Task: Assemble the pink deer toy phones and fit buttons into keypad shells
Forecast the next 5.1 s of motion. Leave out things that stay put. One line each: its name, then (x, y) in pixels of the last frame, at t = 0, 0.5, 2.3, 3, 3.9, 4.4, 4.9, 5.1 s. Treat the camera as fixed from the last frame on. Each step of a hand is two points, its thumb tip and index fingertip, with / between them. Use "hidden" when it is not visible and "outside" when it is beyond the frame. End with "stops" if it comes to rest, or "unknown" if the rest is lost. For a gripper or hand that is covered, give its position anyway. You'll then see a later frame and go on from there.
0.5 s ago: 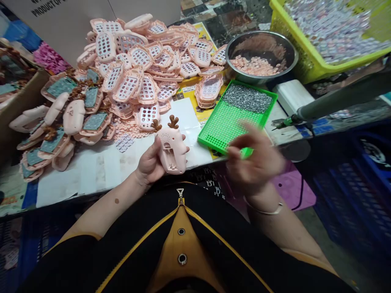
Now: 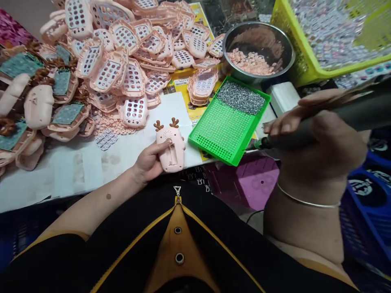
pink deer toy phone with antlers: (170, 148) (172, 146) (174, 155) (175, 153) (173, 157) (171, 157) (171, 153) (168, 147)
dark electric screwdriver: (336, 122) (279, 108) (252, 122) (272, 107) (227, 115) (227, 118) (253, 113) (260, 112)
left hand: (172, 141)/(178, 134) (175, 138)/(177, 131) (181, 147)/(182, 141) (182, 146)/(182, 141) (182, 148)/(182, 145) (181, 146)/(180, 148) (177, 144)/(177, 140) (171, 138)/(171, 132)
right hand: (305, 117)/(301, 100) (216, 124)/(221, 107) (195, 139)/(196, 121) (210, 127)/(215, 112) (176, 135)/(186, 129) (167, 141)/(175, 130) unknown

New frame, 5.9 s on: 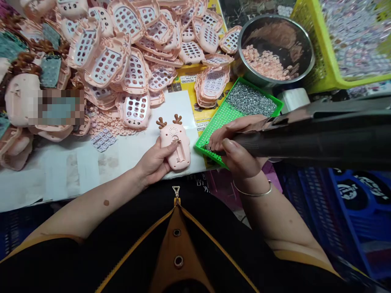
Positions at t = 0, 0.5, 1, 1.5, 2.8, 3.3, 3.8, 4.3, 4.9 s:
dark electric screwdriver: (309, 137) (284, 177) (302, 148) (311, 140) (282, 176) (298, 145) (293, 136) (262, 192) (233, 186)
right hand: (222, 146)/(231, 129) (233, 187)/(241, 175) (251, 147)/(252, 140) (222, 142)/(231, 128) (198, 178)/(210, 173) (245, 149)/(253, 138) (223, 141)/(228, 133) (212, 203)/(216, 187) (172, 194)/(186, 188)

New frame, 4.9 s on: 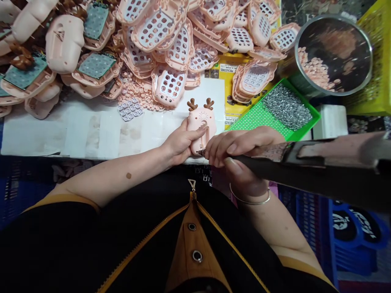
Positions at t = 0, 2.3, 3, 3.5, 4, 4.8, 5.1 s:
pink deer toy phone with antlers: (202, 130) (181, 153) (33, 195) hidden hidden hidden hidden
pink back shell with green circuit board: (31, 18) (31, 18) (31, 18) (31, 18) (40, 22) outside (92, 118)
left hand: (207, 126)/(202, 115) (178, 167)/(183, 139) (22, 207)/(51, 172) (10, 118)/(12, 117) (61, 39)/(33, 6) unknown
right hand: (222, 163)/(234, 162) (185, 184)/(186, 151) (151, 209)/(143, 194) unknown

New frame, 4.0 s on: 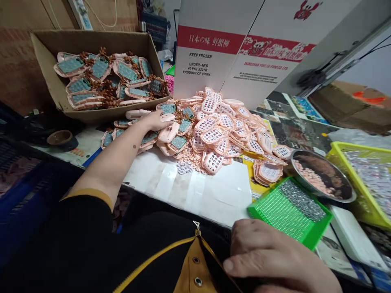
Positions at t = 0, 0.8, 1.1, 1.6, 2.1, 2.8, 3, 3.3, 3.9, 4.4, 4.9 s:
pink back shell with green circuit board: (166, 118) (171, 131) (190, 169) (178, 170) (173, 165) (186, 180) (185, 183) (190, 190) (192, 193) (193, 198) (194, 200)
brown antler piece: hidden hidden hidden hidden (184, 120) (207, 165) (212, 170) (211, 175) (210, 180) (207, 184) (208, 187)
left hand: (172, 125)/(163, 111) (161, 113)/(180, 128) (182, 158)/(198, 165) (173, 165)/(182, 165) (166, 161)/(181, 157) (178, 176)/(196, 176) (177, 169)/(197, 178) (184, 172)/(203, 187) (191, 171)/(208, 193) (193, 178)/(207, 194) (194, 182)/(208, 198)
right hand: outside/(220, 283) (215, 250)/(197, 229) (213, 219)/(202, 211) (183, 125)/(182, 121) (185, 121)/(186, 117) (206, 150)/(207, 160) (215, 154)/(212, 165) (212, 161)/(210, 167) (208, 170)/(210, 172) (204, 174)/(209, 177) (205, 175)/(211, 181)

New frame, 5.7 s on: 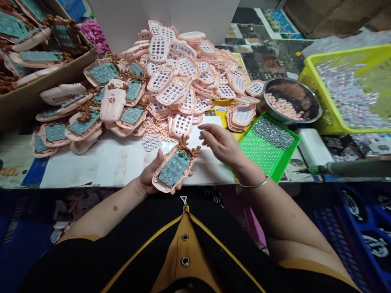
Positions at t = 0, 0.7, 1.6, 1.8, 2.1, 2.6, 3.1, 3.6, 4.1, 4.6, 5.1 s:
pink back shell with green circuit board: (173, 169) (177, 153) (173, 150) (171, 154) (175, 162) (175, 158) (184, 159) (184, 171) (184, 166) (183, 164) (197, 166)
brown antler piece: (189, 147) (177, 128) (170, 125) (167, 129) (174, 133) (173, 130) (193, 136) (177, 146) (176, 149) (163, 144) (199, 151)
pink keypad front shell: (243, 116) (228, 133) (193, 150) (188, 154) (193, 164) (194, 159) (192, 161) (190, 175) (186, 172) (182, 169) (198, 164)
left hand: (161, 151)/(189, 160) (163, 148)/(188, 147) (159, 146)/(184, 141) (157, 149)/(179, 141) (157, 161)/(187, 150) (176, 159)/(182, 152) (195, 167)/(190, 153) (186, 161)/(190, 156) (190, 166)/(190, 153) (178, 157)/(178, 147) (199, 157)/(198, 153)
right hand: (198, 135)/(195, 132) (227, 140)/(225, 144) (202, 168)/(197, 168) (197, 176)/(192, 174) (213, 158)/(185, 162) (200, 171)/(186, 156) (182, 179)/(183, 152) (191, 186)/(176, 175) (189, 174)/(187, 179) (190, 181)/(183, 171) (200, 170)/(187, 158)

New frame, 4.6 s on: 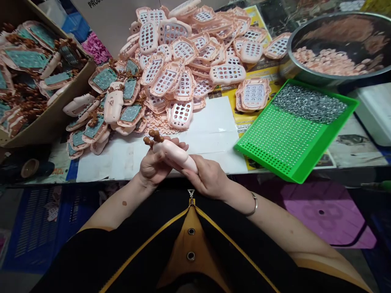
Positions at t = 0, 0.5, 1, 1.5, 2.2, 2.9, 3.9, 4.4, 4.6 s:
dark electric screwdriver: hidden hidden hidden hidden hidden (364, 80) hidden (335, 90) (339, 94)
pink back shell with green circuit board: (175, 155) (190, 157) (200, 145) (181, 148) (220, 152) stops
brown antler piece: (152, 138) (191, 141) (214, 126) (180, 120) (221, 128) (223, 127) stops
pink keypad front shell: (173, 161) (191, 154) (203, 148) (183, 150) (222, 154) stops
left hand: (163, 150)/(167, 139) (182, 148)/(189, 143) (200, 158)/(196, 142) (183, 137)/(185, 135) (228, 147)/(227, 138) (230, 144)/(228, 138) (232, 147)/(230, 139) stops
right hand: (183, 172)/(181, 163) (194, 160)/(187, 149) (207, 148)/(187, 145) (183, 173)/(178, 166) outside (288, 113)/(265, 109) (287, 110)/(264, 118) (304, 106)/(286, 103) (308, 102)/(295, 118)

